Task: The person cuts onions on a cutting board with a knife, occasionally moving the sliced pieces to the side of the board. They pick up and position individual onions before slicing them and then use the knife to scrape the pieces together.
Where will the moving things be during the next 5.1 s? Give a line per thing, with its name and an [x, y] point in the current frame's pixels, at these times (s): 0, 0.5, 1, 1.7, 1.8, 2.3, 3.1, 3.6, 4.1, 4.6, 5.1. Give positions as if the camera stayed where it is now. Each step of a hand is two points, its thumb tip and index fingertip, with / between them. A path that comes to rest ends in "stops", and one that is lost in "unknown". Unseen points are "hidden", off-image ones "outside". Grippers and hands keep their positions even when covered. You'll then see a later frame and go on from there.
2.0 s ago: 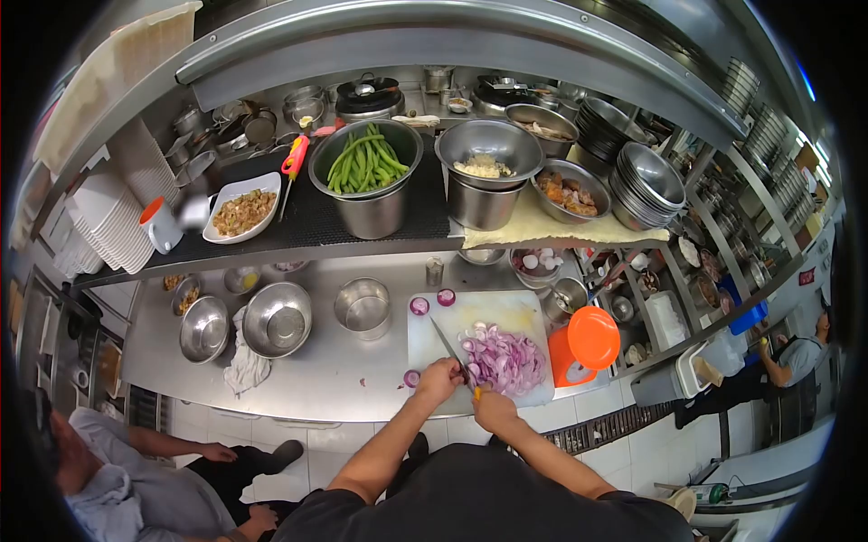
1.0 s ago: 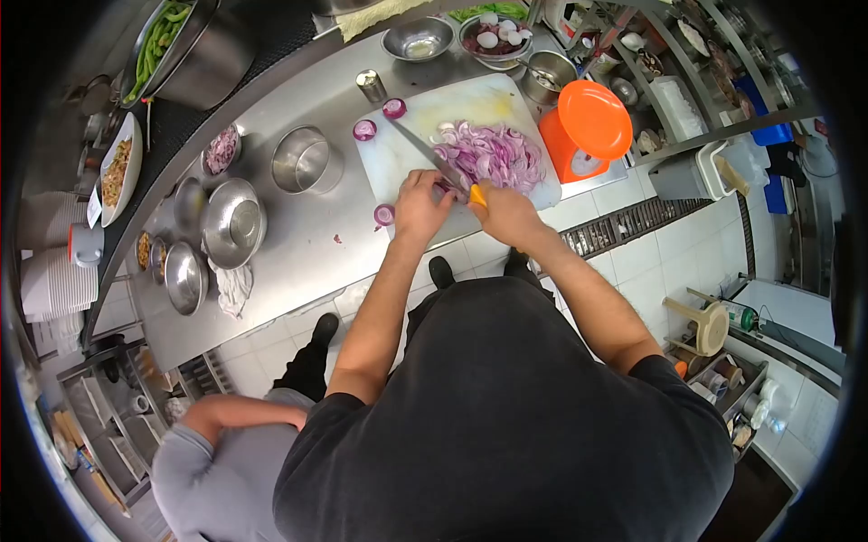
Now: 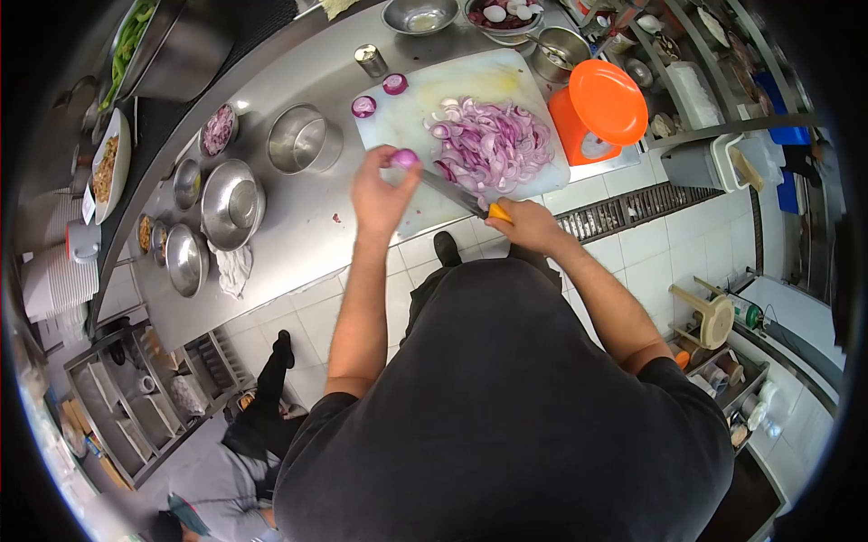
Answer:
knife with yellow-orange handle: [458, 195] [442, 155] [432, 153] [428, 152] [426, 153] [427, 156] [434, 149] [430, 149] [428, 149] [431, 153] [431, 139]
red onion piece: [404, 159] [444, 177] [446, 179] [444, 179] [444, 179] [443, 181] [448, 173] stops
left hand: [417, 166]/[395, 152] [449, 187]/[435, 168] [445, 187]/[438, 170] [445, 186]/[438, 170] [445, 186]/[438, 169] [445, 187]/[436, 171] [459, 182]/[439, 163] [445, 178]/[440, 168] [446, 178]/[440, 168] [447, 179]/[440, 171] [448, 183]/[446, 167]
right hand: [489, 223]/[502, 213] [482, 195]/[496, 186] [474, 198]/[486, 190] [468, 199]/[482, 189] [466, 198]/[480, 187] [467, 202]/[481, 190] [473, 195]/[486, 184] [469, 196]/[482, 186] [469, 195]/[481, 183] [471, 199]/[484, 184] [468, 184]/[484, 173]

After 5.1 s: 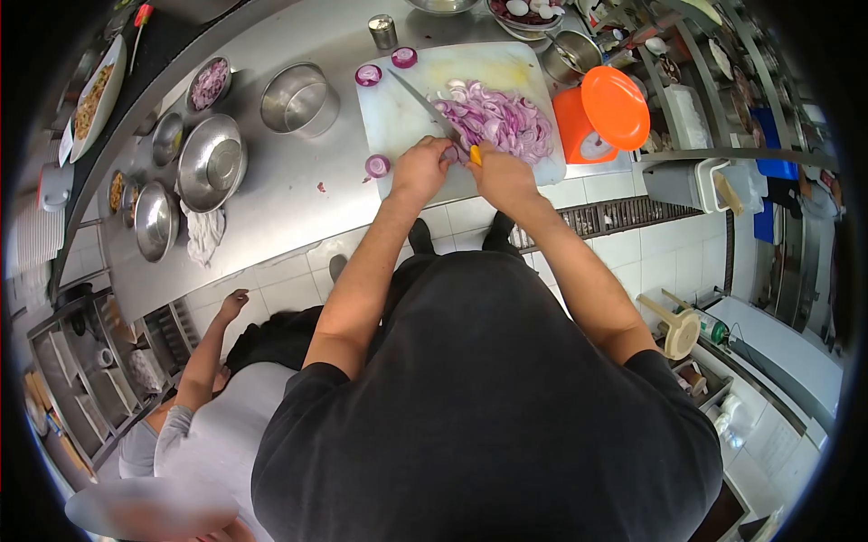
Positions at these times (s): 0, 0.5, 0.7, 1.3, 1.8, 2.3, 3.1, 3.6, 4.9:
knife with yellow-orange handle: [437, 115] [449, 153] [452, 135] [432, 144] [421, 135] [420, 130] [423, 128] stops
peeled red onion: [377, 165] [378, 165] [399, 160] [427, 153] [423, 143] [428, 146] [435, 156] [434, 155] [424, 154]
left hand: [447, 162]/[447, 146] [377, 176]/[365, 156] [403, 173]/[393, 150] [431, 164]/[420, 145] [428, 155]/[417, 139] [435, 157]/[424, 139] [433, 164]/[429, 151] [433, 163]/[428, 148] [430, 158]/[416, 140]
right hand: [469, 164]/[486, 157] [489, 189]/[502, 179] [487, 175]/[503, 167] [477, 193]/[494, 183] [464, 183]/[477, 178] [458, 179]/[471, 170] [464, 176]/[477, 165] [463, 183]/[475, 173] [465, 176]/[480, 162]

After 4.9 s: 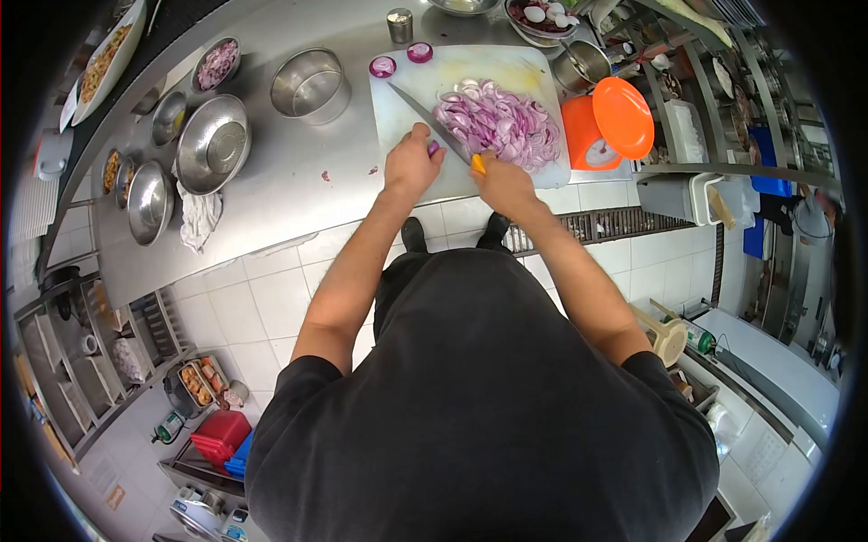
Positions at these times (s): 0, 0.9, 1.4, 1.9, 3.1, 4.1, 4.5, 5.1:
knife with yellow-orange handle: [438, 129] [438, 129] [428, 128] [448, 142] [447, 127] [428, 114] stops
left hand: [440, 153]/[427, 134] [442, 156]/[443, 149] [440, 156]/[440, 151] [442, 130]/[439, 120] [435, 152]/[431, 131] stops
right hand: [474, 173]/[488, 161] [474, 181]/[486, 173] [463, 182]/[476, 173] [479, 188]/[491, 175] [479, 178]/[490, 170] [459, 170]/[473, 165] [459, 167]/[474, 160] [452, 172]/[466, 168]

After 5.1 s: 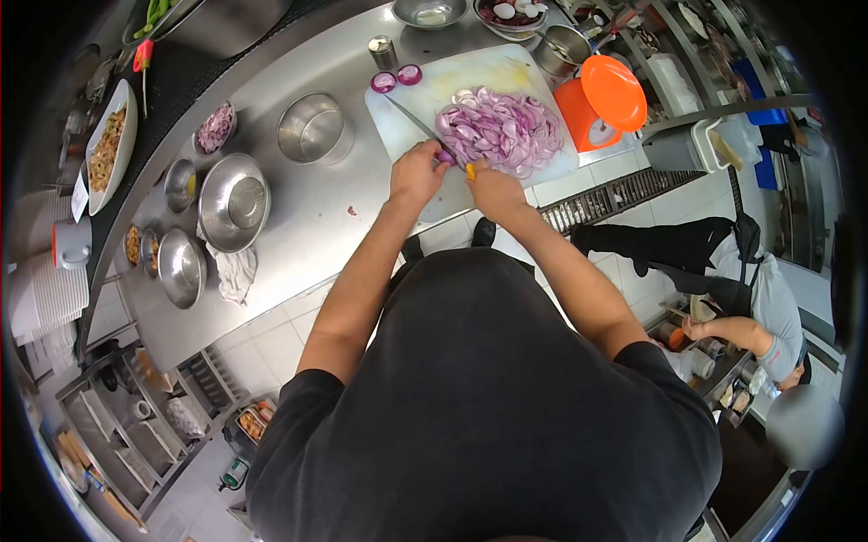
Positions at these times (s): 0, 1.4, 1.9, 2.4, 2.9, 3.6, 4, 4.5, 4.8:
knife with yellow-orange handle: [431, 134] [439, 130] [436, 128] [442, 137] [449, 131] [465, 156] [460, 138] [438, 153] [433, 151]
peeled red onion: [408, 75] [408, 75] [408, 75] [408, 75] [408, 75] [418, 77] [440, 158] stops
left hand: [446, 167]/[439, 150] [448, 161]/[444, 150] [447, 159]/[441, 149] [447, 161]/[441, 150] [434, 159]/[436, 144] [418, 85]/[418, 65] [444, 168]/[437, 140] [440, 172]/[428, 154] [440, 170]/[428, 155]
right hand: [470, 183]/[481, 176] [474, 188]/[486, 180] [471, 183]/[483, 175] [474, 187]/[486, 179] [479, 182]/[492, 174] [500, 198]/[512, 190] [491, 186]/[503, 179] [482, 197]/[492, 187] [477, 195]/[485, 189]

